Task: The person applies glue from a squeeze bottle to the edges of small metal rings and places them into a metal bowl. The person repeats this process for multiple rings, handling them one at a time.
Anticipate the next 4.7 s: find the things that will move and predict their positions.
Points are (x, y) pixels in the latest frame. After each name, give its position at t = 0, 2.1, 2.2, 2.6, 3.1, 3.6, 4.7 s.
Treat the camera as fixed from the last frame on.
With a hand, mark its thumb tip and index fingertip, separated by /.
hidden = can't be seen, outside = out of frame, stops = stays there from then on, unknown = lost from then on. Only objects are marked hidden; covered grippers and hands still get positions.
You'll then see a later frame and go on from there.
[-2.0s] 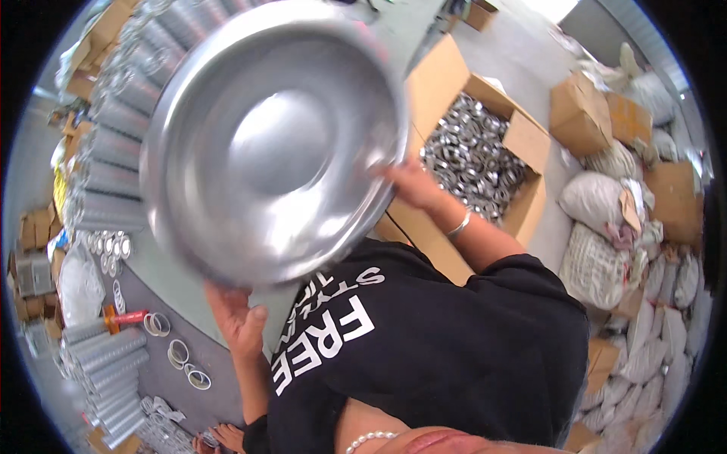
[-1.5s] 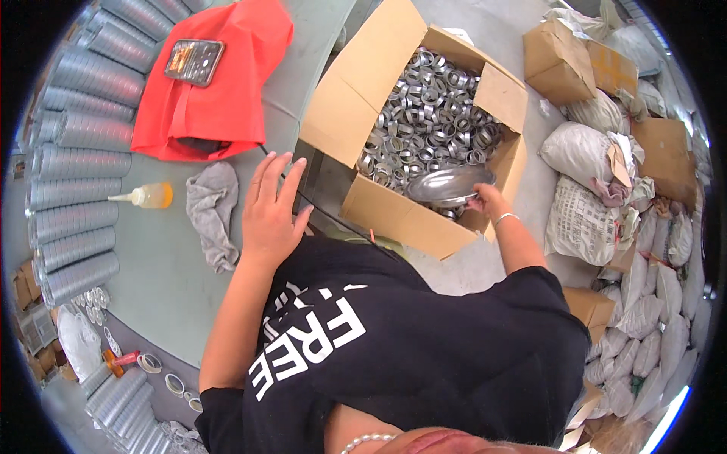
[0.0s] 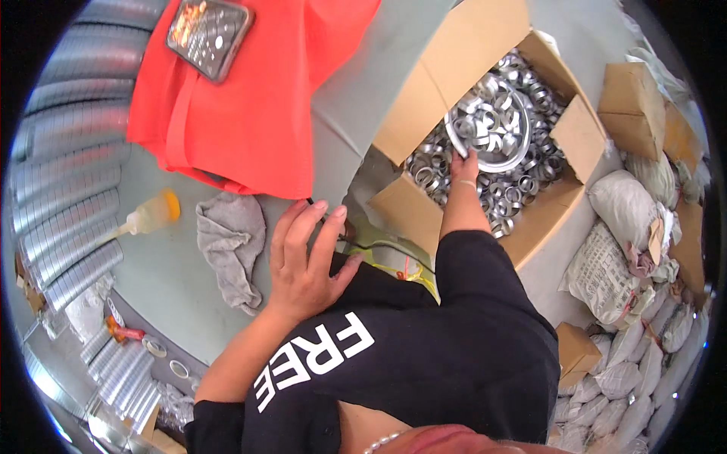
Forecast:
large steel bowl: (488, 123) (203, 331) stops
glue squeeze bottle: (150, 215) (154, 213) (154, 209) (136, 296) (121, 337) (129, 322) (173, 433)
silver ring: hidden (214, 380) (213, 382) (212, 381) (192, 359) (197, 365) (201, 383)
left hand: (350, 255)/(340, 213) (202, 393)/(192, 374) (203, 395)/(192, 377) (229, 391)/(209, 385) (213, 373)/(195, 373) (213, 379)/(183, 361) (187, 407)/(192, 365)
right hand: (472, 148)/(468, 144) (174, 211)/(162, 181) (175, 209)/(163, 180) (152, 286)/(136, 242) (125, 328)/(110, 291) (129, 309)/(122, 274) (238, 442)/(148, 402)

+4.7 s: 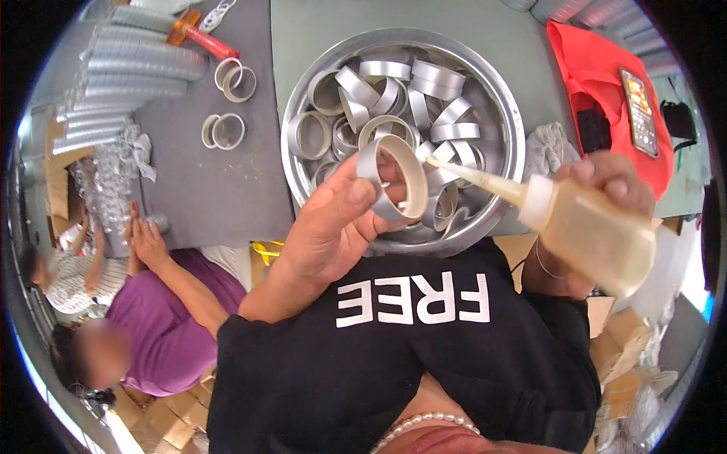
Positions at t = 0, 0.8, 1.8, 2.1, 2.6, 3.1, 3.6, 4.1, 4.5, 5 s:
glue squeeze bottle: (585, 230) (526, 272) (563, 153) (528, 127) (554, 125) (578, 162) (506, 141) (538, 290) (517, 286) (549, 260)
silver ring: (393, 178) (416, 201) (457, 238) (411, 223) (234, 151) stops
silver ring: (310, 135) (310, 135) (310, 135) (310, 135) (310, 135) (337, 160) (430, 216) (403, 210) (403, 216) (421, 224)
left hand: (359, 179)/(395, 150) (373, 181)/(424, 168) (433, 256)/(448, 251) (392, 235)/(367, 179) (312, 161)/(307, 103) (332, 190)/(334, 127) (429, 249)/(442, 170) (355, 186)/(417, 184) (387, 216)/(413, 172) (420, 251)/(406, 197)
right hand: (551, 306)/(612, 179) (495, 310)/(541, 247) (598, 146)/(539, 117) (568, 112)/(509, 108) (589, 120)/(541, 107) (623, 192)/(569, 116) (570, 146)/(483, 106) (506, 343)/(578, 267) (475, 315)/(542, 262) (524, 320)/(558, 205)

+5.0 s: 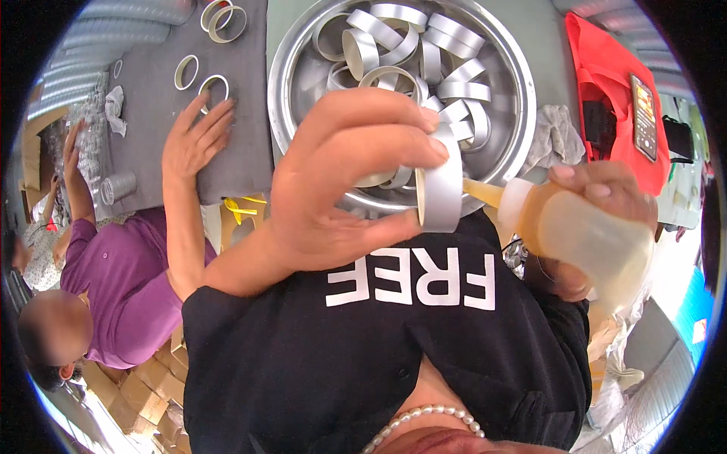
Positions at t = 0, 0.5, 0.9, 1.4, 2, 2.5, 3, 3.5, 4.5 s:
glue squeeze bottle: (574, 236) (550, 105) (567, 111) (562, 118) (575, 146) (500, 265) (557, 235) (524, 127) (564, 122)
silver ring: (438, 178) (351, 141) (205, 106) (205, 106) (205, 106) (205, 106) (205, 106) hidden hidden
silver ring: (353, 165) (353, 165) (353, 165) (360, 162) (374, 134) (388, 167) (416, 196) (433, 223) (193, 98)
silver ring: hidden hidden hidden hidden hidden (315, 130) (315, 130) (315, 130) (335, 121)
left hand: (423, 212)/(427, 142) (360, 157)/(328, 86) (339, 184)/(333, 123) (340, 142)/(350, 126) (395, 188)/(382, 98) (400, 193)/(403, 127) (422, 236)/(433, 149) (432, 230)/(450, 201) (346, 160)/(341, 88)
right hand: (541, 298)/(586, 179) (589, 101)/(526, 81) (601, 116)/(550, 87) (598, 119)/(545, 92) (614, 164)/(568, 107) (453, 282)/(528, 247) (512, 273)/(575, 180) (564, 103)/(503, 106) (605, 127)/(547, 90)

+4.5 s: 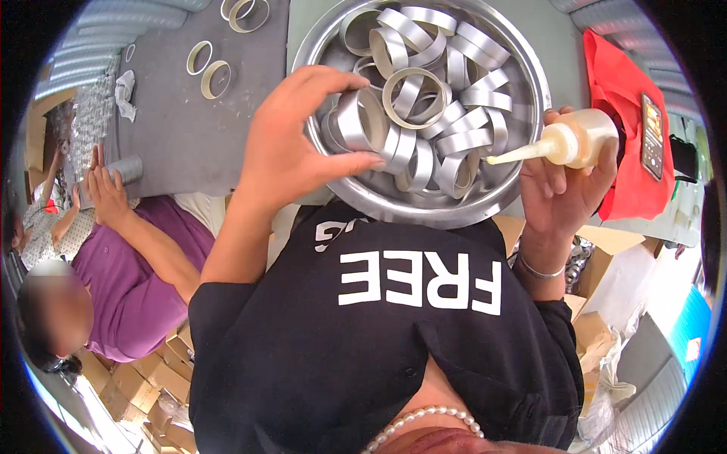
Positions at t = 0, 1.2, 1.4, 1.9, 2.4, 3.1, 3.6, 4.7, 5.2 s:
glue squeeze bottle: (579, 138) (550, 247) (565, 217) (559, 146) (559, 122) (568, 132) (577, 136) (533, 270) (553, 262)
silver ring: (361, 119) (427, 182) (436, 197) (461, 225) (224, 74) stops
silver ring: hidden hidden hidden (345, 129) (345, 129) (382, 113) (380, 120) (434, 172) (445, 177)
left hand: (367, 159)/(368, 87) (419, 230)/(425, 127) (419, 215)/(446, 162) (446, 227)/(468, 216) (281, 108)/(236, 56) (356, 132)/(363, 90) (397, 123)/(361, 75) (392, 132)/(441, 148) (431, 225)/(437, 115)
right hand: (617, 146)/(566, 107) (509, 294)/(569, 195) (554, 260)/(573, 157) (586, 132)/(531, 116) (592, 123)/(543, 102) (610, 136)/(549, 104) (617, 149)/(559, 103) (486, 303)/(577, 253) (516, 297)/(580, 222)

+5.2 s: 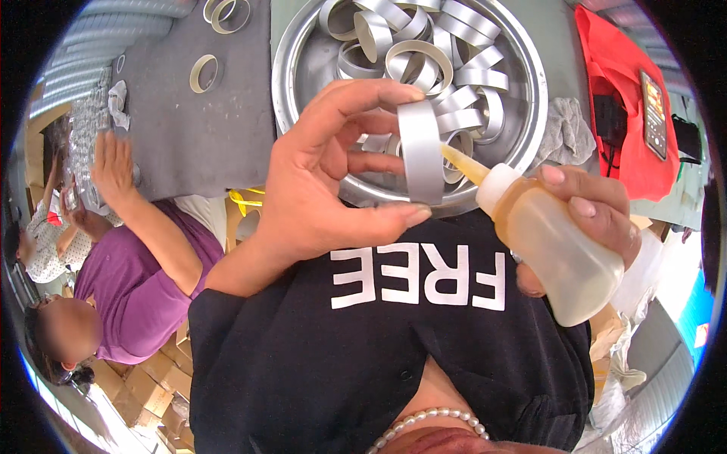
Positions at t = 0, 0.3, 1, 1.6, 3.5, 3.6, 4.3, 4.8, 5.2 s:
glue squeeze bottle: (551, 244) (576, 195) (570, 94) (587, 113) (545, 256) (551, 254) (539, 107) (568, 104) (577, 121)
silver ring: (420, 152) (436, 174) (246, 76) (237, 69) stops
silver ring: (361, 114) (361, 114) (361, 114) (367, 118) (402, 167) (404, 167) (382, 182) (192, 86) (192, 86)
left hand: (416, 208)/(414, 91) (402, 196)/(439, 159) (271, 103)/(249, 52) (355, 143)/(364, 87) (411, 221)/(400, 106) (411, 220)/(401, 106) (385, 209)/(360, 115) (359, 152)/(389, 101) (365, 152)/(392, 92)
right hand: (513, 284)/(579, 197) (586, 221)/(575, 126) (607, 94)/(555, 71) (626, 121)/(568, 81) (492, 307)/(577, 200) (497, 306)/(579, 194) (578, 95)/(507, 78) (607, 104)/(555, 80) (616, 128)/(559, 89)

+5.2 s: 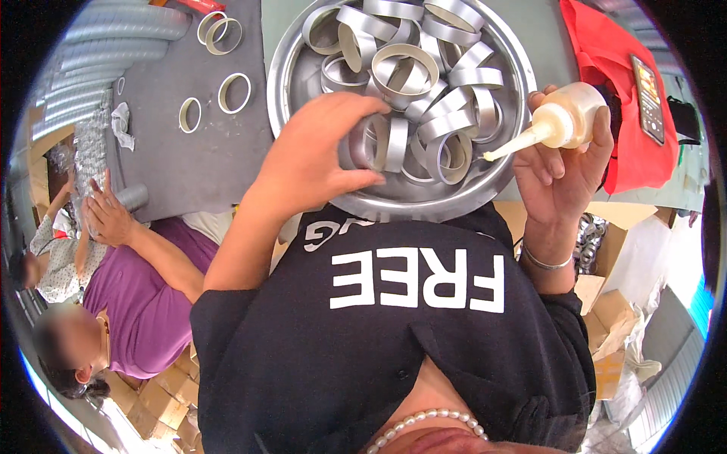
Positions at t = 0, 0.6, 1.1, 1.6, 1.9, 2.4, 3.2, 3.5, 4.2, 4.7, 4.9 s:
glue squeeze bottle: (567, 116) (517, 108) (523, 267) (509, 266) (538, 265) (516, 114) (562, 113) (559, 113) (567, 122) (520, 289) (510, 285)
silver ring: (370, 142) (434, 182) (386, 173) (379, 171) (391, 193) (405, 207) (195, 96) stops
silver ring: (395, 144) (395, 144) (395, 144) (395, 144) (395, 144) (395, 144) (395, 144) (386, 136) (391, 160) (391, 186) (395, 192)
left hand: (361, 166)/(381, 105) (435, 223)/(439, 133) (352, 153)/(407, 148) (400, 245)/(381, 118) (413, 240)/(393, 136) (413, 219)/(422, 186) (381, 173)/(376, 148) (397, 183)/(386, 115) (390, 197)/(389, 126) (331, 154)/(402, 159) (338, 157)/(405, 163)
right hand: (608, 118)/(546, 85) (576, 103)/(490, 69) (481, 316)/(574, 240) (462, 300)/(544, 237) (508, 315)/(568, 204) (563, 98)/(485, 89) (602, 116)/(542, 84) (599, 113)/(538, 82) (614, 132)/(552, 85) (471, 331)/(563, 267) (464, 324)/(542, 261)

